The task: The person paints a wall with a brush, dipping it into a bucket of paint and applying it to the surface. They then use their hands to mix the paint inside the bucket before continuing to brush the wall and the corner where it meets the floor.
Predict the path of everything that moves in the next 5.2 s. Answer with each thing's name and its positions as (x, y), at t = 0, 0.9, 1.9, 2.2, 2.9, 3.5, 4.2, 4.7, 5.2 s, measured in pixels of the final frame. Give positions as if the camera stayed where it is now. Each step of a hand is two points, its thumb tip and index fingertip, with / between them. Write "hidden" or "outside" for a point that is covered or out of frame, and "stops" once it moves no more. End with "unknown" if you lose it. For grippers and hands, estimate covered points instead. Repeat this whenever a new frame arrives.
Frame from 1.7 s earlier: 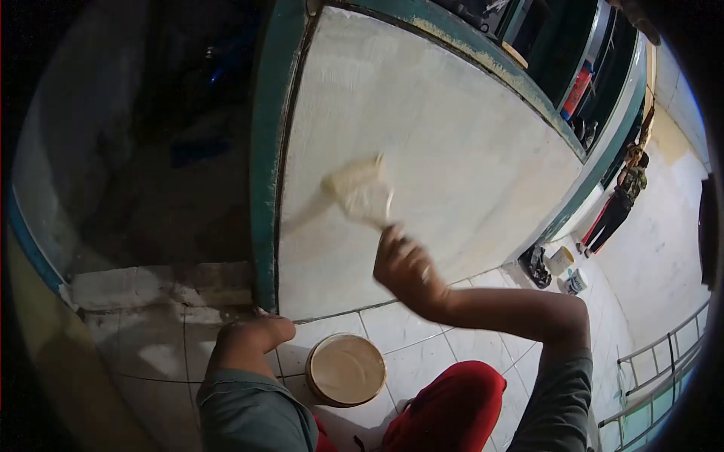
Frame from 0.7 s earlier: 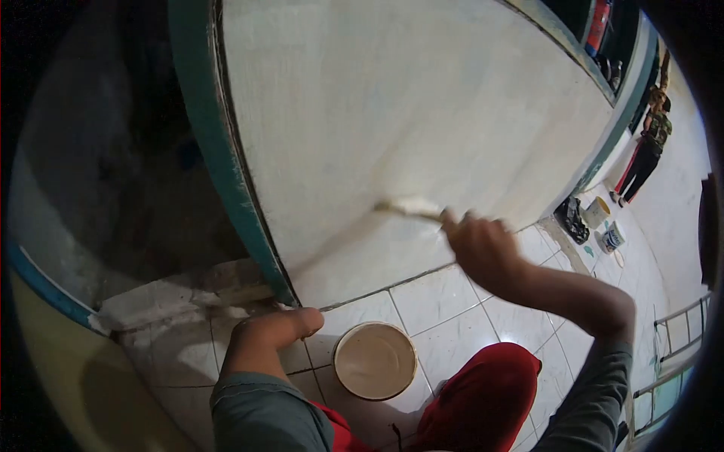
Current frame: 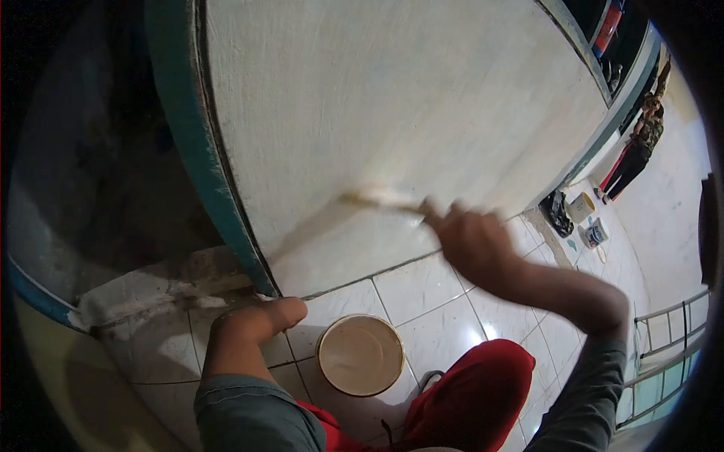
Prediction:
wide paint brush: (379, 201) (475, 105) (425, 209) (376, 301) (362, 370) (356, 368) (356, 358) (356, 368) (378, 342)
right hand: (444, 231)/(435, 207) (539, 160)/(538, 141) (470, 251)/(465, 231) (423, 295)/(425, 292) (378, 359)/(379, 357) (377, 361)/(375, 361) (382, 357)/(382, 355) (381, 364)/(380, 363) (402, 327)/(414, 319)

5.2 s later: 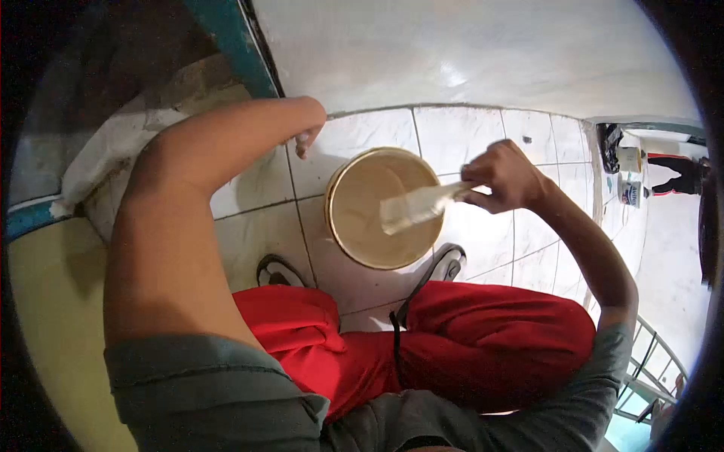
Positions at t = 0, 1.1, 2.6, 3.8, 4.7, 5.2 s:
wide paint brush: (421, 205) (547, 47) hidden hidden hidden (533, 77)
left hand: (297, 159)/(292, 152) (297, 165)/(288, 153) (294, 164)/(291, 156) (290, 163)/(277, 156) (297, 162)/(277, 148) (301, 163)/(283, 147)
right hand: (461, 193)/(480, 188) (595, 102)/(607, 123) unknown

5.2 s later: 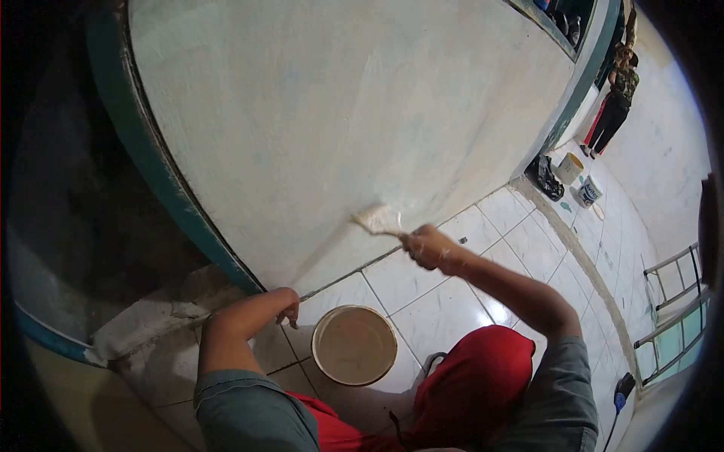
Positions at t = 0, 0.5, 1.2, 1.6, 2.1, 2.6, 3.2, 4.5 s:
wide paint brush: (381, 221) (396, 75) (399, 52) (360, 199) (325, 198) (292, 165) (250, 166) (332, 231)
left hand: (293, 332)/(279, 324) (294, 324)/(287, 325) (294, 333)/(278, 325) (287, 342)/(286, 331) (300, 336)/(295, 331) (296, 352)/(305, 336) (305, 343)/(314, 330) (300, 331)/(308, 321)
right hand: (401, 235)/(410, 254) (433, 120)/(441, 154) (439, 111)/(437, 142) (384, 219)/(401, 243) (357, 212)/(374, 242) (314, 208)/(318, 244) (274, 199)/(290, 251) (352, 249)/(367, 277)

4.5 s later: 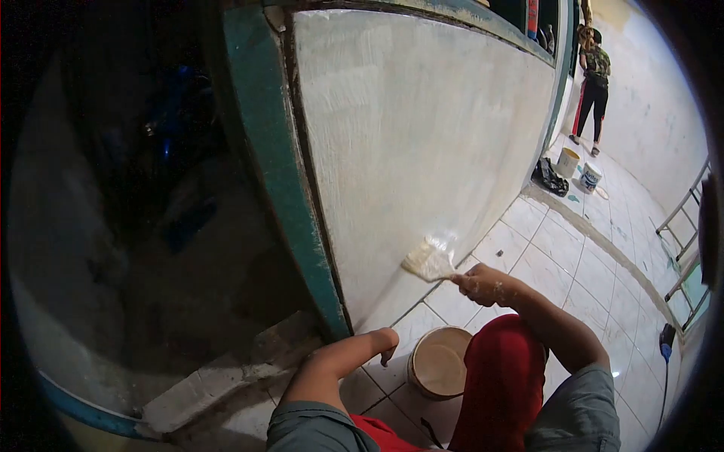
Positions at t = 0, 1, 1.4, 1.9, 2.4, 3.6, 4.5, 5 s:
wide paint brush: (432, 263) (475, 234) (503, 147) (478, 225) (484, 165) (522, 145) (519, 171) (547, 258)
paint bucket with cream interior: (440, 363) (446, 364) (451, 359) (459, 350) (461, 353) (457, 356) (494, 338) (530, 298)
left hand: (382, 368)/(383, 357) (416, 362)/(402, 369) (419, 353)/(407, 360) (442, 336)/(429, 343) (467, 314)/(444, 314) (471, 317)/(447, 329) (443, 322)/(447, 342) (508, 281)/(498, 294)
right hand: (452, 274)/(469, 293) (487, 242)/(496, 254) (517, 171)/(523, 189) (489, 236)/(500, 248) (500, 191)/(504, 207) (531, 166)/(533, 180) (529, 181)/(535, 194) (563, 244)/(564, 242)

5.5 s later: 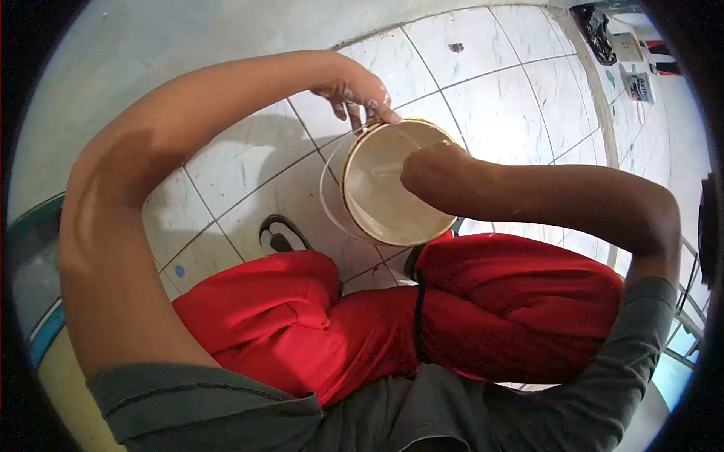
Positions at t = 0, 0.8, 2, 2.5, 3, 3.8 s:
wide paint brush: (388, 174) (368, 183) (465, 161) (482, 124) (499, 7) outside
paint bucket with cream interior: (400, 183) (401, 181) (409, 163) (442, 118) (420, 106) (453, 121)
left hand: (402, 124)/(378, 126) (398, 124)/(379, 122) (434, 106)/(411, 112) (459, 60)/(448, 67) (411, 49)/(398, 58) (459, 68)/(437, 68)
right hand: (434, 184)/(433, 181) (400, 191)/(402, 185) (530, 171)/(520, 174) (537, 146)/(531, 147) (526, 30)/(532, 55) (572, 9)/(564, 23)

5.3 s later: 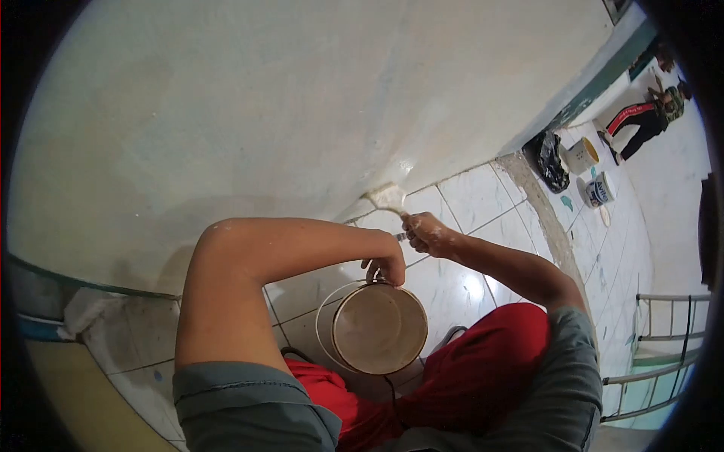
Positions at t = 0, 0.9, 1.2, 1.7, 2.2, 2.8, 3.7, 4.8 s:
wide paint brush: (388, 198) (382, 217) (380, 179) (367, 225) (403, 164) (406, 160) (402, 154) (486, 22)
paint bucket with cream interior: (379, 329) (378, 327) (368, 335) (367, 337) (366, 337) (348, 299) (350, 293) (372, 274)
left hand: (397, 292)/(383, 293) (394, 290)/(379, 288) (378, 298)/(362, 295) (372, 299)/(357, 293) (368, 299)/(352, 293) (344, 257)/(335, 256) (308, 310)/(318, 313) (331, 291)/(334, 298)
right hand: (404, 213)/(409, 228) (390, 230)/(394, 245) (400, 208)/(409, 235) (375, 242)/(379, 260) (413, 197)/(415, 220) (434, 182)/(447, 205) (397, 169)/(412, 194) (497, 78)/(503, 126)

